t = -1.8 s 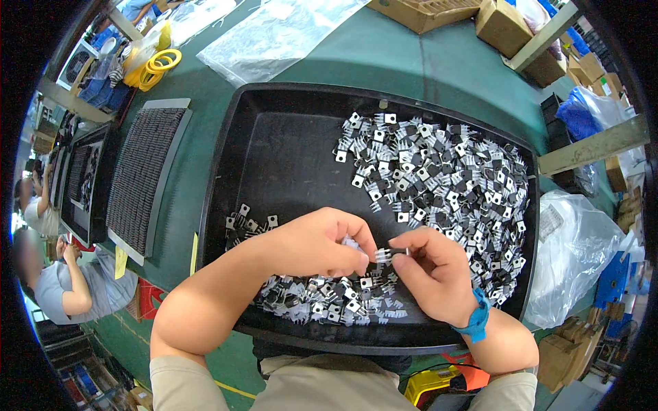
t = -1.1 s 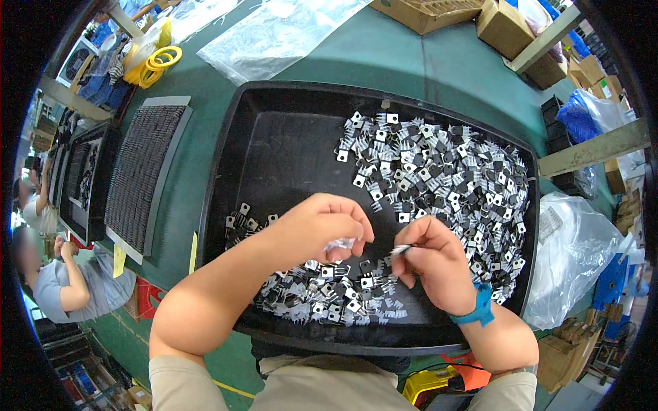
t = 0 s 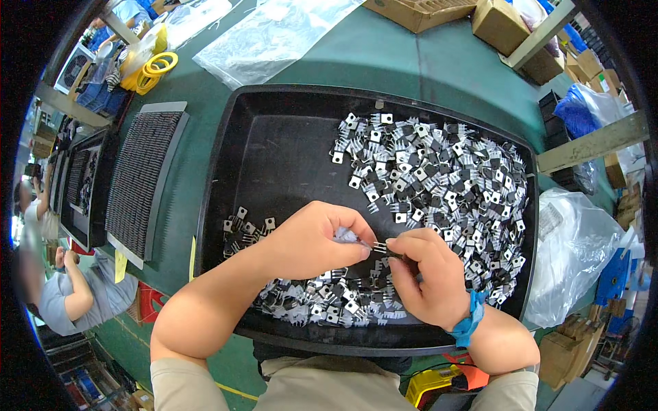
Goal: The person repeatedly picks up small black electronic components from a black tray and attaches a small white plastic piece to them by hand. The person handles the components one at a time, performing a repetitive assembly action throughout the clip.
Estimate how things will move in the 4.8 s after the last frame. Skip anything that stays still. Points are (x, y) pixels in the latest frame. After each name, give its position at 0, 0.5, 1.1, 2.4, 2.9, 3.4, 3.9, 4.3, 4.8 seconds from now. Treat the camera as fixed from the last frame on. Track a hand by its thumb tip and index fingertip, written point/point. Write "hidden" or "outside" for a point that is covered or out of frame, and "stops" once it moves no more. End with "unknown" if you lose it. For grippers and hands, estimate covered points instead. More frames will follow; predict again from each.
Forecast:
bunch of white plastic pieces: (345, 235) (346, 239) (348, 242) (349, 238) (354, 224) (349, 225) (349, 236) (350, 241) (350, 235)
left hand: (366, 256)/(368, 249) (367, 260)/(368, 254) (366, 260)/(368, 255) (369, 254)/(371, 254) (372, 236)/(381, 230) (367, 239)/(376, 231) (373, 258)/(385, 235) (371, 262)/(387, 241) (375, 254)/(374, 252)
right hand: (394, 263)/(393, 245) (392, 265)/(385, 248) (392, 266)/(383, 252) (389, 249)/(384, 247) (359, 298)/(359, 283) (393, 262)/(399, 250) (396, 260)/(397, 248) (389, 264)/(389, 253) (393, 260)/(395, 246)

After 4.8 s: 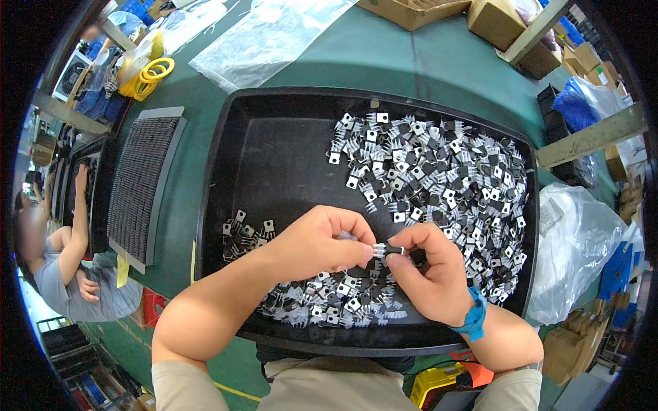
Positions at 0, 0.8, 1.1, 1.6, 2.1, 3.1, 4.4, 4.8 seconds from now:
bunch of white plastic pieces: (347, 236) (346, 221) (340, 238) (344, 245) (346, 252) (347, 261) (335, 237) (334, 237)
black three-pin component: hidden hidden (379, 302) (392, 249) (388, 252) (387, 250) (385, 252) (437, 197)
left hand: (372, 254)/(371, 252) (366, 228)/(374, 223) (358, 221)/(371, 222) (362, 242)/(385, 228) (365, 247)/(392, 231) (369, 252)/(393, 232) (350, 215)/(359, 229) (352, 218)/(361, 225)
right hand: (390, 260)/(392, 246) (378, 297)/(379, 282) (380, 310)/(383, 297) (396, 260)/(397, 244) (391, 260)/(391, 247) (388, 262)/(388, 249) (390, 242)/(383, 242) (438, 203)/(443, 191)

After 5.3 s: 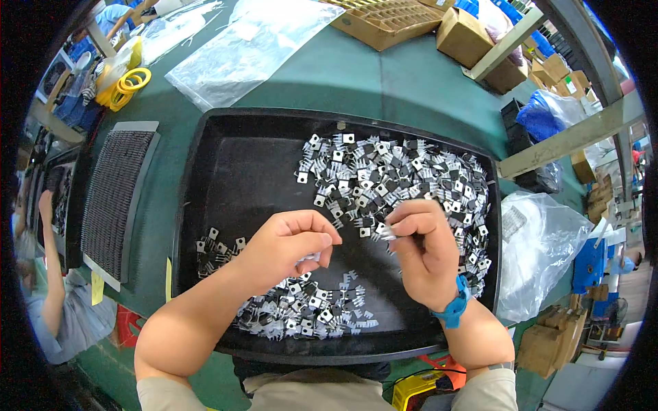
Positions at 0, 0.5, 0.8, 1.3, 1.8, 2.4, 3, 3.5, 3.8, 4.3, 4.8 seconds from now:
black three-pin component: (389, 231) (360, 257) (362, 257) (357, 264) (357, 262) (355, 266) (354, 267) hidden hidden hidden hidden
left hand: (327, 237)/(333, 241) (348, 263)/(346, 261) (347, 261)/(345, 261) (347, 266)/(346, 264) (340, 259)/(343, 265) (338, 261)/(340, 269) (342, 259)/(340, 265) (330, 246)/(321, 260) outside (290, 366)/(283, 364) (319, 251)/(331, 251)
right hand: (390, 237)/(393, 229) (359, 265)/(366, 252) (363, 265)/(371, 253) (358, 272)/(365, 260) (362, 269)/(369, 265) (362, 278)/(358, 273) (364, 277)/(355, 271) (433, 189)/(433, 169) (360, 284)/(352, 272) (357, 302)/(349, 294) (351, 313)/(338, 304)

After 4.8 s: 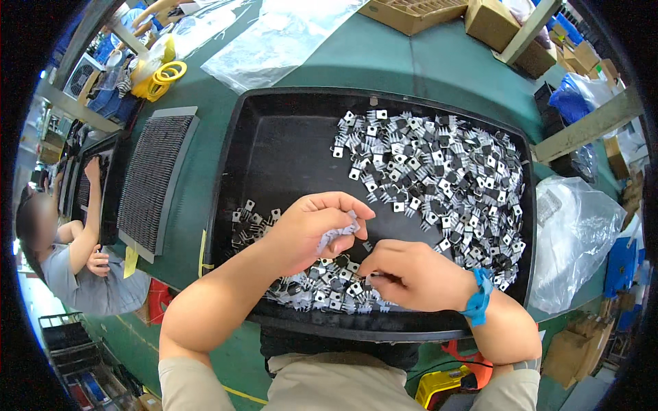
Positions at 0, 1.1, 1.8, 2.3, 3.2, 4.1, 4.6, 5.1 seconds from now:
bunch of white plastic pieces: (337, 232) (343, 228) (345, 232) (345, 244) (334, 231) (347, 230) (350, 241) (339, 231)
black three-pin component: (374, 275) (389, 232) (385, 235) (377, 241) hidden hidden hidden hidden
black three-pin component: hidden hidden hidden hidden hidden (389, 236) (378, 253) (384, 241)
left hand: (351, 219)/(364, 220) (369, 239)/(367, 238) (371, 244)/(366, 245) (361, 231)/(365, 239) (354, 212)/(363, 212) (366, 246)/(380, 212) (366, 256)/(379, 224) (367, 245)/(366, 247)
right hand: (381, 286)/(368, 275) (397, 237)/(401, 225) (391, 237)/(392, 230) (384, 239)/(383, 232) (380, 289)/(376, 282) (390, 247)/(391, 230) (381, 258)/(377, 247) (386, 250)/(386, 237)

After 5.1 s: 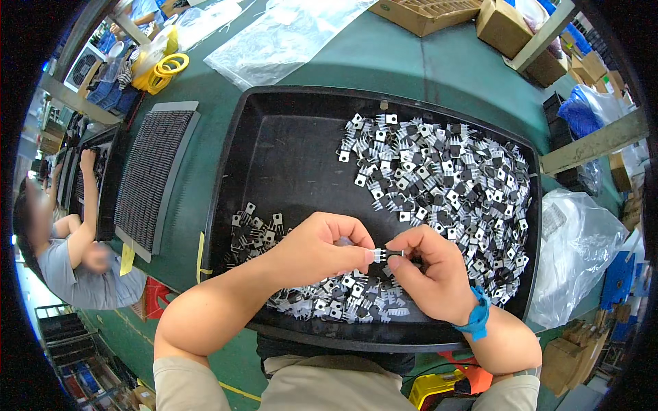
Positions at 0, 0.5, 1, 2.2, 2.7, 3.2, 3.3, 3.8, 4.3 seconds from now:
bunch of white plastic pieces: (344, 241) (346, 247) (349, 220) (354, 236) (350, 244) (352, 249) (352, 249) (353, 250) (345, 237)
black three-pin component: hidden hidden (374, 274) (387, 249) (381, 248) (376, 253) (376, 253) (375, 256) (388, 251)
left hand: (372, 257)/(371, 259) (375, 258)/(372, 262) (362, 227)/(372, 217) (372, 247)/(375, 237) (373, 260)/(372, 252) (366, 264)/(370, 255) (366, 265)/(369, 255) (367, 267)/(370, 258) (372, 251)/(371, 252)
right hand: (391, 263)/(392, 249) (408, 227)/(381, 239) (374, 279)/(372, 266) (396, 262)/(397, 249) (398, 260)/(392, 246) (393, 263)/(385, 250) (393, 263)/(386, 250) (390, 267)/(382, 254) (402, 252)/(396, 241)

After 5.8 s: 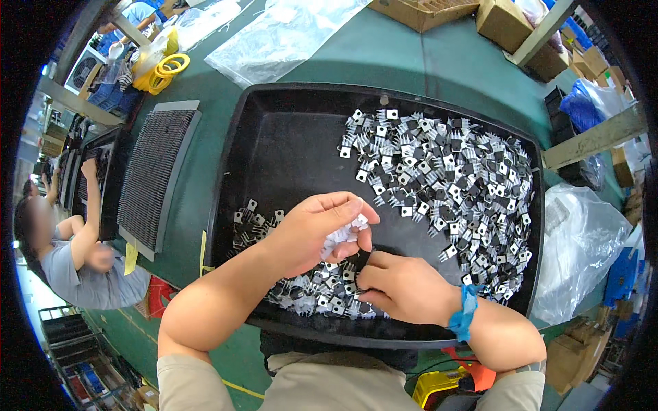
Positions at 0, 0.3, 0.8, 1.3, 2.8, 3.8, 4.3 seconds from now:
bunch of white plastic pieces: (342, 235) (338, 240) (357, 234) (356, 238) (346, 214) (353, 227) (353, 237)
black three-pin component: hidden (383, 251) (401, 242) (388, 247) hidden hidden hidden
left hand: (357, 200)/(373, 221) (358, 212)/(372, 219) (374, 243)/(378, 241) (375, 253)/(378, 249) (363, 221)/(370, 215) (362, 236)/(384, 210) (367, 245)/(388, 216)
right hand: (367, 295)/(369, 284) (388, 262)/(388, 246) (410, 249)/(405, 238) (402, 255)/(397, 243) (378, 274)/(381, 267) (401, 251)/(400, 242) (392, 256)/(392, 249)

